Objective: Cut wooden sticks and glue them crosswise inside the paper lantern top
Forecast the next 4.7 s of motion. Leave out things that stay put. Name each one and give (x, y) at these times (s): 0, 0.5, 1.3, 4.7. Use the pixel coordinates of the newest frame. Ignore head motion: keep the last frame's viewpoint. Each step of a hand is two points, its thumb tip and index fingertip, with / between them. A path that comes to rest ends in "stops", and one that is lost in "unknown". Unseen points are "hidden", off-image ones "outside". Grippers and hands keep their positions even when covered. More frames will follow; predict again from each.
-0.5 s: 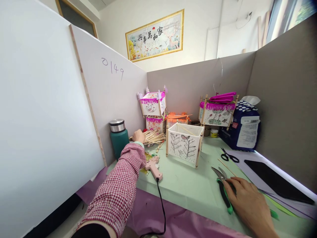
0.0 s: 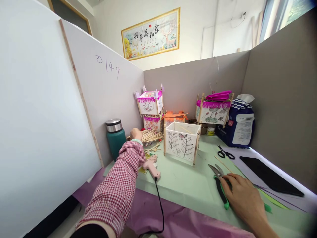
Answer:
thin wooden stick: hidden (154, 121) (181, 125) (182, 126)
left hand: (143, 127)/(140, 126) (143, 123)/(144, 123) (169, 126)/(171, 125) (169, 126)/(171, 125)
right hand: (222, 180)/(223, 179) (222, 179)/(223, 179) (223, 178)/(223, 178) (192, 123)/(191, 125)

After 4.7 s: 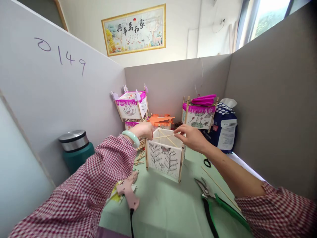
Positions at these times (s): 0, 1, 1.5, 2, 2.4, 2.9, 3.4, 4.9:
thin wooden stick: (165, 136) (159, 137) (171, 134) (171, 134) (172, 134) (170, 127) (203, 150) (192, 182)
green-handled cutting pliers: (211, 202) (211, 202) (211, 202) (211, 202) (211, 202) (211, 202) (211, 202) (206, 221)
left hand: (150, 136)/(152, 135) (151, 134)/(146, 141) (157, 133)/(156, 137) (157, 135)/(155, 140) (157, 135)/(156, 139) (154, 127)/(154, 130) (185, 172)/(183, 176) (195, 201)/(193, 198)
right hand: (176, 134)/(175, 135) (169, 134)/(168, 138) (185, 124)/(183, 127) (187, 127)/(186, 130) (186, 127)/(186, 130) (195, 128)/(194, 129) (220, 172)/(220, 176) (223, 235)/(214, 215)

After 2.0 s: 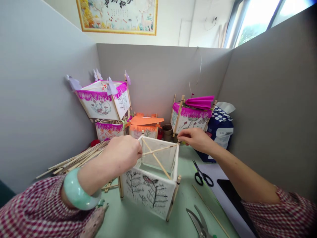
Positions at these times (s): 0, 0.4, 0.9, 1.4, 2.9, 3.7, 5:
thin wooden stick: (159, 149) (160, 149) (159, 144) outside outside outside outside
green-handled cutting pliers: (203, 230) (203, 230) (203, 230) (203, 230) outside outside (207, 220)
left hand: (137, 153)/(135, 159) (138, 152)/(137, 157) (133, 143)/(133, 147) outside outside outside outside
right hand: (180, 138)/(179, 141) (179, 138)/(178, 141) (193, 143)/(190, 142) (223, 207)/(221, 210) outside outside outside

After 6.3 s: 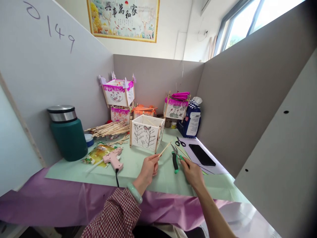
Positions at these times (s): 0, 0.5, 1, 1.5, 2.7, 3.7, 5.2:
thin wooden stick: (163, 151) (164, 151) (163, 153) hidden (164, 147) (176, 151) (87, 126)
green-handled cutting pliers: (177, 157) (174, 163) (173, 164) (174, 157) (175, 158) (183, 166) (183, 166)
right hand: (183, 160)/(181, 158) (181, 165)/(179, 161) (179, 165)/(177, 160) (180, 159)/(179, 156) (182, 159)/(182, 157) (177, 147)/(173, 151) (111, 165)/(116, 155)

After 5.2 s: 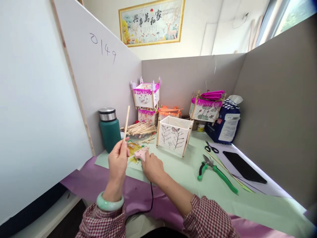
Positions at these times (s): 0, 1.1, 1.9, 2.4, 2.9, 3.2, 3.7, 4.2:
thin wooden stick: (126, 126) (172, 149) stops
pink hot glue gun: (143, 155) (209, 161) (204, 162) (203, 162) (203, 161) (203, 161) (204, 162) (205, 160)
left hand: (127, 142)/(129, 139) (166, 155)/(168, 152) (166, 155)/(167, 152) (165, 155)/(167, 152) (165, 155)/(167, 153) (166, 156)/(167, 153) (166, 156)/(167, 156) (166, 156)/(167, 158)
right hand: (142, 162)/(145, 154) (199, 163)/(195, 159) (195, 162)/(192, 168) (194, 163)/(193, 172) (195, 163)/(193, 170) (194, 163)/(193, 170) (194, 163)/(193, 170) (197, 162)/(194, 168)

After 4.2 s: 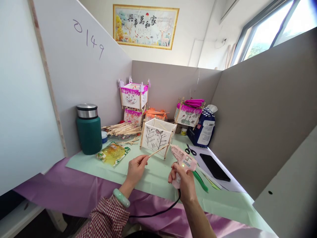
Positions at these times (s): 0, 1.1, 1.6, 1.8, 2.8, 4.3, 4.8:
thin wooden stick: (156, 152) (149, 150) (143, 144) (142, 143) (141, 146) (140, 134) (153, 106)
pink hot glue gun: (182, 161) (181, 164) (170, 177) (167, 180) (167, 181) (167, 172) (127, 154)
left hand: (148, 157)/(149, 159) (147, 154)/(149, 156) (146, 143)/(147, 144) (145, 143)/(147, 144) (144, 143)/(146, 145) (143, 135)/(145, 136) (151, 113)/(149, 118)
right hand: (175, 163)/(172, 169) (173, 166)/(171, 173) (162, 184)/(161, 190) (158, 186)/(157, 196) (158, 186)/(161, 207) (159, 178)/(159, 193) (128, 159)/(133, 154)

